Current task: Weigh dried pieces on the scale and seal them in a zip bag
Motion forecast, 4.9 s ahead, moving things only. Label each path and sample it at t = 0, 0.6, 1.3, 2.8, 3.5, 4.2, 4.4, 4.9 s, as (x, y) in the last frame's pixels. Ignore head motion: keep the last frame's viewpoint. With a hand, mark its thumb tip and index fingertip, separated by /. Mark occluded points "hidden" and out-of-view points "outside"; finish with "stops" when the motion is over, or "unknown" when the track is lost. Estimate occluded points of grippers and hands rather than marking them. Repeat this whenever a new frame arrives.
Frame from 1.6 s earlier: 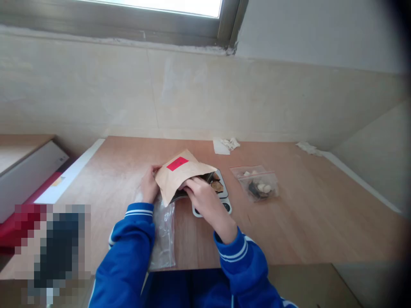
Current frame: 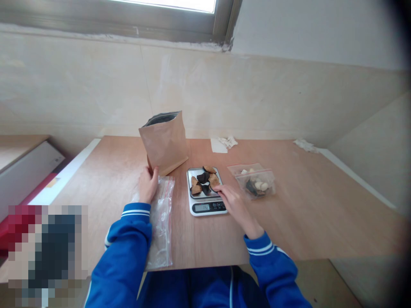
dark dried peel piece: (206, 190) (211, 194) (246, 207) (246, 211) (233, 200) (204, 186) (205, 187) (208, 188)
left hand: (157, 168)/(156, 171) (157, 168)/(152, 166) (143, 180)/(147, 181) (173, 238)/(175, 223) (172, 232)/(175, 224) (171, 234)/(176, 225) (170, 233)/(176, 225) (170, 234)/(172, 222)
right hand: (222, 193)/(212, 191) (214, 200)/(215, 191) (246, 213)/(251, 203) (247, 213)/(239, 208) (233, 203)/(227, 196) (201, 192)/(198, 183) (194, 193)/(188, 185) (224, 218)/(215, 214)

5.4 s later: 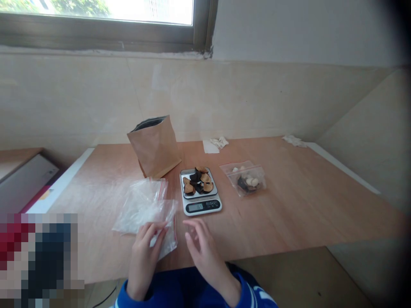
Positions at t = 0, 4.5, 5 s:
clear zip bag with red seal: (157, 228) hidden (157, 192)
right hand: (189, 236)/(183, 225) (190, 182)/(184, 175) (185, 173)/(179, 171)

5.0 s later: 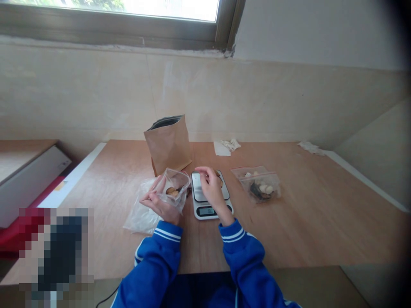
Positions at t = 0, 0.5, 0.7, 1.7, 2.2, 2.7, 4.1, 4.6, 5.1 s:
clear zip bag with red seal: (170, 192) (169, 190) (168, 191) (172, 189) (173, 190) (173, 193) (178, 191) (187, 215) (190, 227)
bunch of dark and tan dried peels: (218, 179) (218, 179) (218, 179) (210, 178) (200, 171) (174, 177) hidden hidden hidden
left hand: (152, 194)/(154, 195) (150, 194)/(151, 195) (150, 194)/(151, 194) (154, 190)/(155, 190) (156, 191)/(159, 188) (160, 191)/(159, 187) unknown
right hand: (199, 174)/(192, 171) (190, 190)/(181, 187) (192, 180)/(186, 178) (208, 178)/(207, 171) (192, 170)/(195, 163) (172, 170)/(172, 166) (180, 202)/(189, 181) (211, 219)/(203, 219) (222, 222)/(217, 209)

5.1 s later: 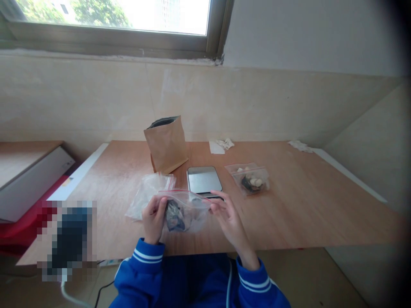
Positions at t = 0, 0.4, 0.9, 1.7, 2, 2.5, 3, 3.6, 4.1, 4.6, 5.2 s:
clear zip bag with red seal: (184, 212) (195, 211) (198, 210) (198, 211) (199, 209) (201, 211) (200, 212) (201, 211) (200, 212) stops
left hand: (166, 199)/(168, 205) (175, 201)/(180, 201) (179, 200)/(178, 200) (175, 201)/(177, 203) (177, 202)/(178, 200) (177, 203)/(178, 202) (177, 202)/(177, 202) (182, 203)/(180, 200) (182, 203)/(182, 202) (182, 203)/(181, 203) (187, 205)/(187, 204)
right hand: (212, 206)/(208, 197) (217, 203)/(211, 202) (220, 202)/(214, 198) (222, 202)/(216, 198) (223, 203)/(217, 200) (226, 202)/(221, 200) (226, 202)/(220, 202) (224, 203)/(220, 201) (221, 203)/(221, 203) (220, 204)/(220, 204) (216, 205)/(214, 205)

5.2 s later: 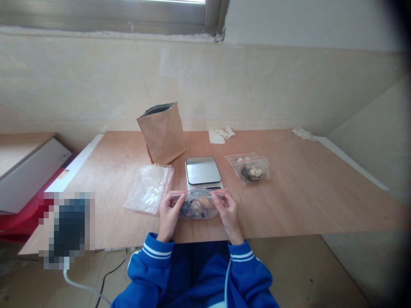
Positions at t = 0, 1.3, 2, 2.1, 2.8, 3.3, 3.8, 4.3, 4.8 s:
clear zip bag with red seal: (197, 205) (200, 207) (200, 208) (200, 208) (199, 212) stops
left hand: (184, 196)/(184, 195) (190, 199)/(190, 200) (191, 200)/(190, 201) (191, 200)/(190, 202) (193, 204)/(193, 205) stops
right hand: (214, 195)/(212, 195) (212, 197)/(210, 197) (212, 198)/(210, 199) (212, 198)/(210, 200) (207, 203)/(206, 203) (207, 202)/(206, 207) (205, 204)/(201, 202) (202, 204)/(201, 207) (200, 204)/(198, 204)

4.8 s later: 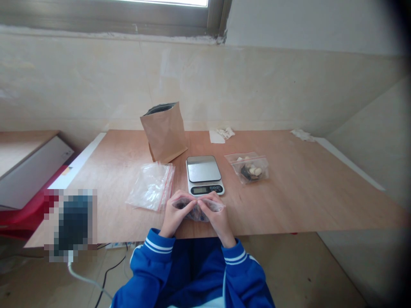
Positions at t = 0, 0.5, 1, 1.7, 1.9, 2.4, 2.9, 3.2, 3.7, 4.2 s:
brown paper pouch: (164, 133) (164, 133) (164, 133) (164, 133) (164, 133) (164, 134) (172, 149) (174, 157) (176, 164) (175, 163)
clear zip bag with red seal: (198, 210) (197, 210) (196, 209) (257, 184) (261, 183) (260, 175) (254, 173) stops
left hand: (195, 202)/(194, 202) (195, 201)/(194, 203) (182, 193)/(188, 204) (157, 160)/(134, 147) (157, 154)/(127, 143) (164, 156)/(160, 153) (161, 160)/(160, 154) stops
right hand: (200, 201)/(199, 201) (201, 200)/(200, 205) (215, 196)/(207, 202) (283, 161)/(270, 174) (273, 161)/(275, 167) (238, 170)/(241, 161) (212, 159)/(211, 146) (176, 177)/(170, 169) unknown

